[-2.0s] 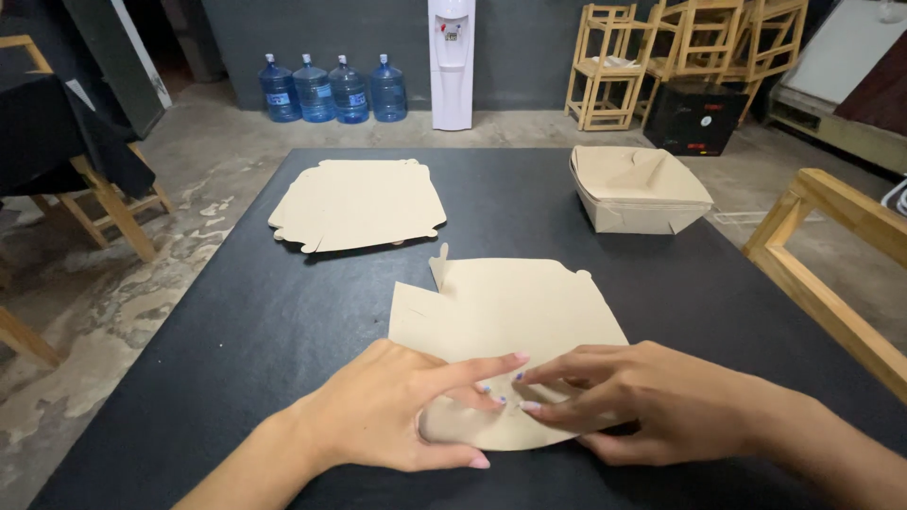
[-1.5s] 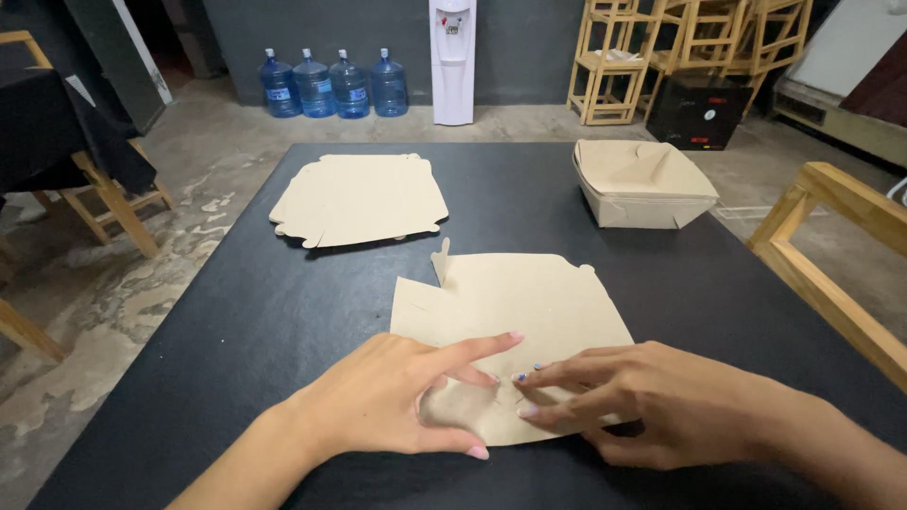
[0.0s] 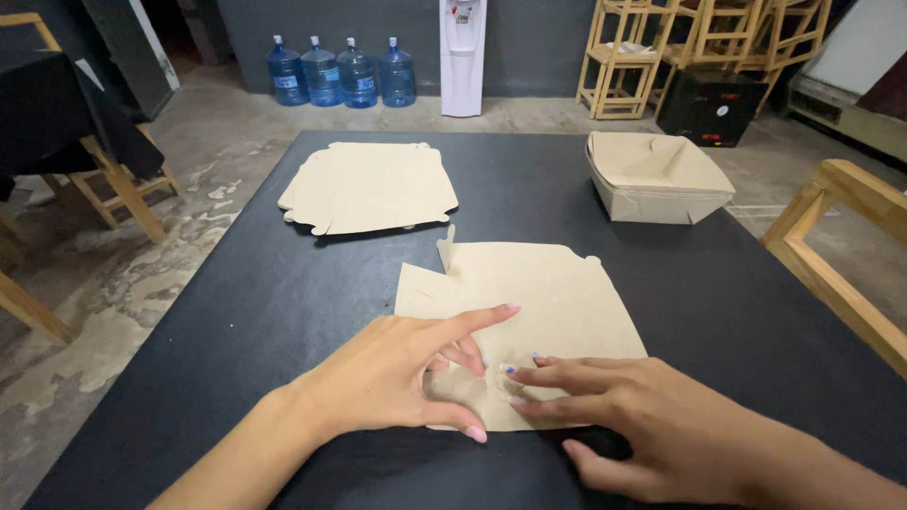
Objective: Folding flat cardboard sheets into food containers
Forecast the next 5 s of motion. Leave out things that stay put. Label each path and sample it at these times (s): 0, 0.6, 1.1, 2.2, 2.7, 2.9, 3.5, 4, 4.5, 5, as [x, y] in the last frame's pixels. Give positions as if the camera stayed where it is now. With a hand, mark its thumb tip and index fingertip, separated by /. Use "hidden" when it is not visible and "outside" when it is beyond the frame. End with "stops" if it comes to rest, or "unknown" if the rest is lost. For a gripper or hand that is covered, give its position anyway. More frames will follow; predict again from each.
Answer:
tan cardboard food tray blank: [519, 333] [519, 333] [518, 333] [516, 335] [520, 335] [517, 334] [513, 331] [509, 318] stops
left hand: [483, 441]/[514, 312] [482, 441]/[517, 313] [483, 441]/[516, 313] [484, 444]/[517, 315] [484, 441]/[521, 316] [482, 444]/[519, 316] [480, 441]/[519, 316] [491, 423]/[528, 323] [491, 357]/[477, 275] [495, 378]/[470, 274]
right hand: [564, 453]/[508, 417] [557, 453]/[510, 422] [554, 466]/[507, 419] [543, 414]/[519, 383] [525, 419]/[503, 364] [522, 403]/[507, 351] [520, 408]/[496, 346] [534, 405]/[514, 365] [525, 355]/[522, 292] [503, 355]/[477, 315]

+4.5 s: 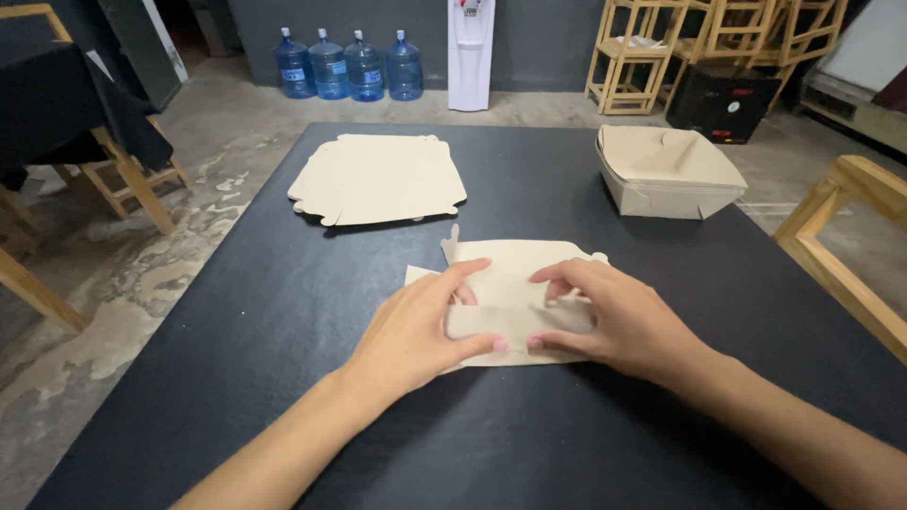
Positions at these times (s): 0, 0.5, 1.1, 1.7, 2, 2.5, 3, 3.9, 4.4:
tan cardboard food tray blank: [516, 303] [518, 307] [526, 305] [578, 234] [587, 315] [608, 353] [591, 357] [533, 298] [532, 293]
left hand: [500, 346]/[487, 266] [504, 366]/[479, 265] [446, 352]/[408, 339] [434, 266]/[420, 202] [498, 349]/[477, 268] [518, 364]/[503, 276] [505, 402]/[514, 317] [485, 377]/[479, 291] [510, 345]/[492, 268]
right hand: [533, 345]/[531, 283] [512, 345]/[486, 305] [617, 361]/[581, 320] [638, 269]/[641, 261] [532, 404]/[502, 393] [518, 394]/[509, 352] [544, 450]/[496, 355] [580, 370]/[540, 313] [550, 345]/[576, 248]

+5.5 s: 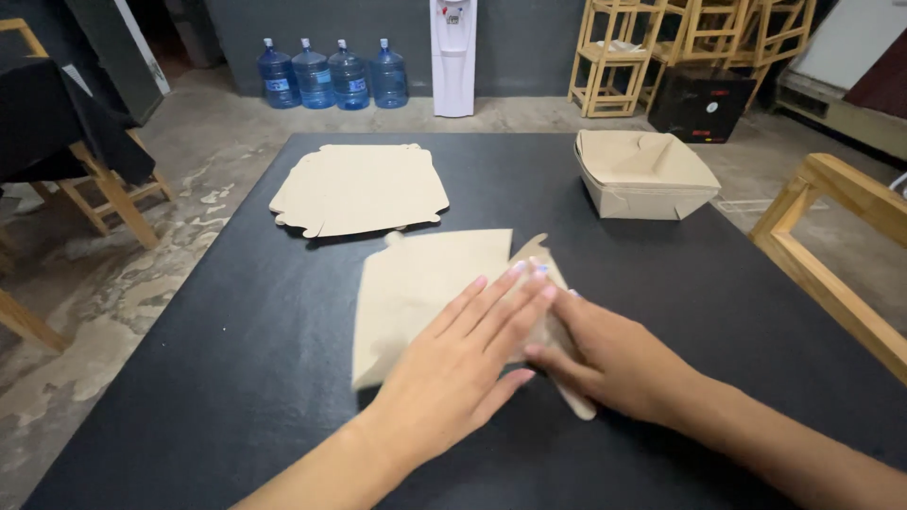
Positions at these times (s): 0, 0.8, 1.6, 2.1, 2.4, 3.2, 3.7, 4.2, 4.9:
tan cardboard food tray blank: [461, 309] [416, 315] [418, 310] [419, 310] [419, 309] [420, 309] [436, 311] [415, 300] [495, 301]
left hand: [526, 370]/[551, 294] [465, 317]/[476, 294] [500, 364]/[504, 319] [487, 349]/[504, 337] [487, 354]/[503, 341] [489, 352]/[506, 343] [478, 365]/[500, 329] [457, 345]/[454, 315] [362, 317]/[419, 312]
right hand: [532, 352]/[530, 271] [527, 396]/[510, 375] [519, 366]/[521, 366] [517, 368]/[514, 363] [517, 366]/[516, 363] [511, 369]/[515, 344] [565, 381]/[558, 334] [529, 367]/[522, 366] [553, 417]/[517, 334]

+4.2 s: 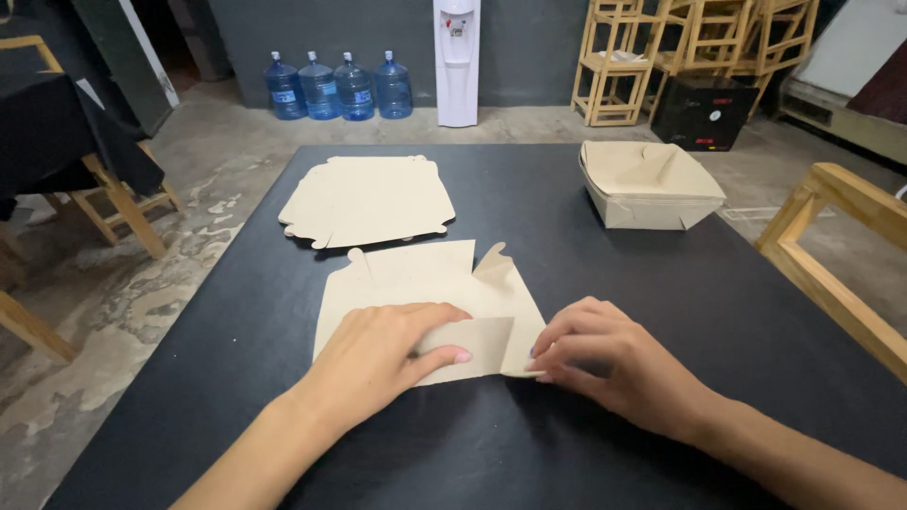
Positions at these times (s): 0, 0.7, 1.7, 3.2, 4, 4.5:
tan cardboard food tray blank: [425, 310] [504, 311] [505, 314] [488, 315] [465, 309] [458, 299]
left hand: [467, 355]/[463, 325] [373, 327]/[429, 322] [489, 369]/[458, 280] [485, 391]/[497, 362] [490, 336]/[502, 337] [488, 355]/[483, 285]
right hand: [539, 377]/[532, 376] [563, 427]/[527, 344] [545, 347]/[539, 283] [583, 387]/[595, 392] [540, 342]/[550, 355] [549, 336]/[553, 297]

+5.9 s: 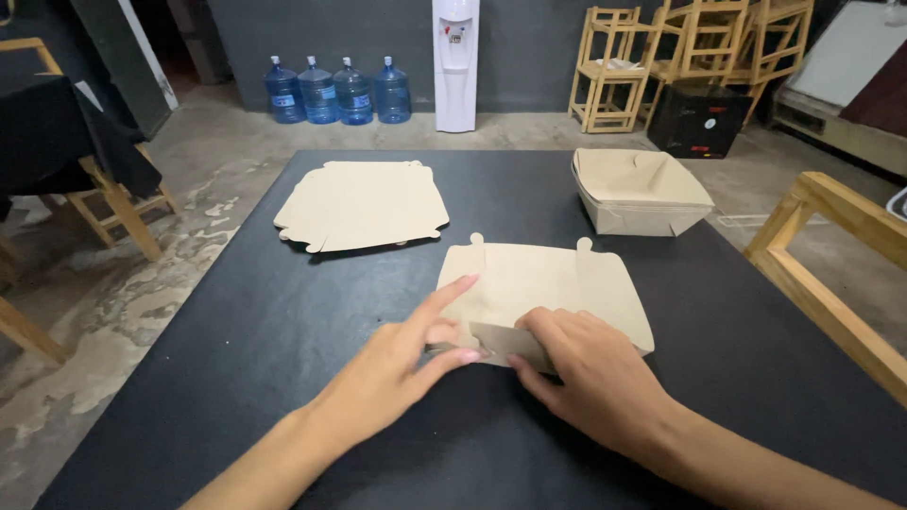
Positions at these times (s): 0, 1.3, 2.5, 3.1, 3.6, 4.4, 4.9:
tan cardboard food tray blank: [541, 300] [526, 303] [482, 314] [467, 310] [454, 300] [405, 298] [460, 310]
left hand: [472, 359]/[474, 274] [496, 369]/[519, 341] [440, 410]/[476, 355] [438, 326]/[450, 300] [443, 331]/[464, 287] [495, 374]/[540, 342] [491, 406]/[518, 340]
right hand: [513, 363]/[527, 343] [509, 387]/[498, 362] [554, 348]/[563, 374] [535, 382]/[568, 373] [531, 388]/[502, 377] [523, 356]/[503, 308] [555, 339]/[531, 335]

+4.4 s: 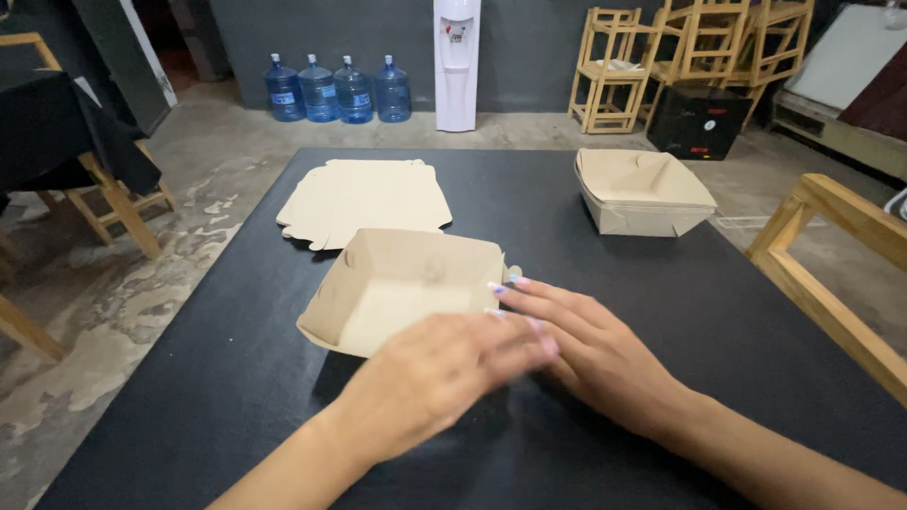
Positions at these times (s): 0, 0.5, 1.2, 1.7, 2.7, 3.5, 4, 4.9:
tan cardboard food tray blank: [411, 300] [466, 313] [482, 312] [464, 316] [457, 306] [452, 304] [458, 302] [519, 316]
left hand: [501, 378]/[547, 346] [497, 410]/[525, 344] [493, 376]/[506, 289] [455, 349]/[464, 329] [479, 352]/[503, 338] [462, 348]/[490, 295] [481, 363]/[510, 305] [486, 355]/[473, 290]
right hand: [528, 359]/[509, 311] [560, 342]/[536, 338] [530, 367]/[514, 340] [549, 399]/[532, 367] [527, 356]/[554, 323] [527, 354]/[540, 320] [523, 358]/[543, 322] [496, 402]/[496, 328]

